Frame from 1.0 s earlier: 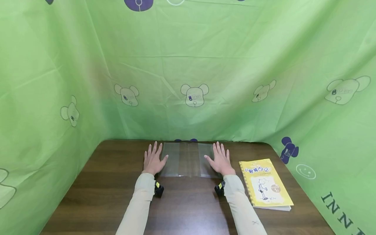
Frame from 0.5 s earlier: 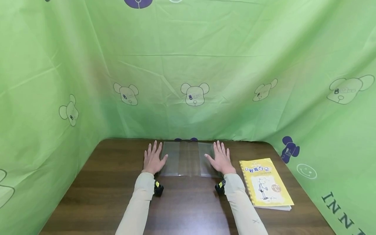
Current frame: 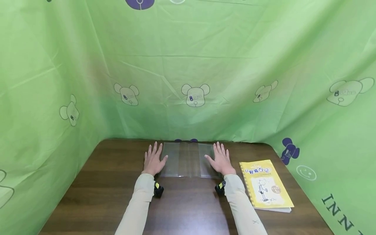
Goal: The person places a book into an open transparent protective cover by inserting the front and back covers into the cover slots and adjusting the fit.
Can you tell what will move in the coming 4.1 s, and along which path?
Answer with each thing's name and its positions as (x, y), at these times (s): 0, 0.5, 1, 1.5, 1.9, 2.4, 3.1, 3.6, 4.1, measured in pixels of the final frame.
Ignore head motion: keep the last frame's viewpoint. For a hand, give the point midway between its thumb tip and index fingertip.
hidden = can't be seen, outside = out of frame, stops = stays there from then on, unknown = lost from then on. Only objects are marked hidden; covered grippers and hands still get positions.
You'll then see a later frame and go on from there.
left hand: (167, 151) (175, 152) (202, 161) (229, 180) (243, 187) (247, 187) (252, 191) stops
right hand: (214, 150) (217, 153) (237, 154) (262, 167) (267, 170) (269, 172) (271, 171) (277, 173) (277, 174)

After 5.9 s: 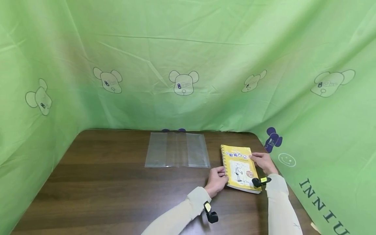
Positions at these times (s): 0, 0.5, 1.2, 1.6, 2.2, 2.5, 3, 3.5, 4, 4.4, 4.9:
yellow paperback book: (240, 168) (229, 161) (213, 151) (204, 148) (195, 146) (194, 146) (193, 149) stops
left hand: (231, 174) (219, 167) (202, 158) (193, 154) (184, 152) (183, 152) (183, 155) stops
right hand: (256, 157) (245, 148) (229, 140) (222, 139) (211, 137) (210, 138) (208, 142) stops

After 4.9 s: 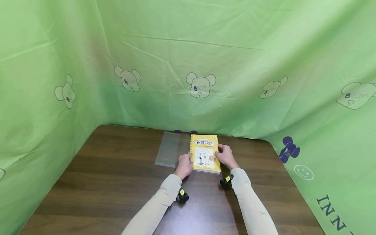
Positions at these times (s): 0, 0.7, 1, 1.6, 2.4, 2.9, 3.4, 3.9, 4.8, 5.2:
yellow paperback book: (205, 153) (205, 150) (201, 149) (198, 151) stops
transparent book cover: (175, 149) (175, 149) (175, 149) (172, 148) (171, 148) (168, 147) (168, 147) (167, 146) (165, 144) (164, 144)
left hand: (196, 159) (197, 154) (185, 150) (178, 152) stops
right hand: (220, 149) (220, 139) (213, 133) (190, 137) (188, 145) (186, 146) (186, 149) (186, 151) (183, 151) (182, 151)

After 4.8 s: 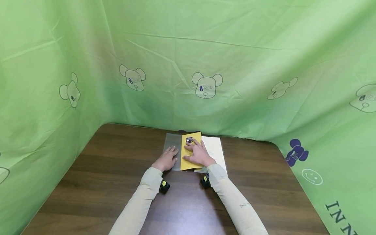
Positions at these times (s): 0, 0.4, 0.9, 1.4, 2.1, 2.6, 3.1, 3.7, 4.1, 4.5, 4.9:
right hand: (187, 153) (186, 153) (185, 152) (184, 152) (183, 151) (183, 150) (184, 149) (190, 145) (194, 147) (196, 152) (195, 152)

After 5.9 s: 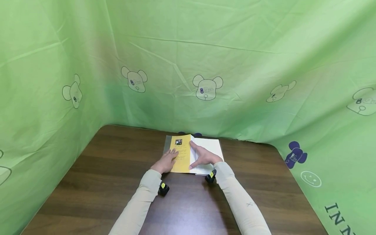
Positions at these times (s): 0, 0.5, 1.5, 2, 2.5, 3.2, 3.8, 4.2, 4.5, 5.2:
transparent book cover: (166, 145) (166, 144) (162, 144) (163, 145) (164, 146) (166, 146) (165, 144) (164, 147) (164, 149) (214, 166)

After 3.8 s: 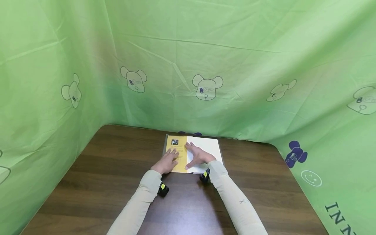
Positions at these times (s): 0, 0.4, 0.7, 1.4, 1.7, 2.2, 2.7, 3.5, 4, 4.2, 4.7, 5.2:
yellow paperback book: (193, 155) (192, 155) (191, 155) (191, 155) (191, 155) (191, 155) (191, 155) (192, 154) (191, 151) (190, 152) (188, 151) (185, 151)
transparent book cover: (166, 146) (165, 149) (165, 151) (216, 169) stops
right hand: (188, 157) (187, 157) (187, 158) (193, 149) (203, 149) (214, 153) (219, 157) (220, 148) (212, 141) (209, 142) (203, 142) (197, 142)

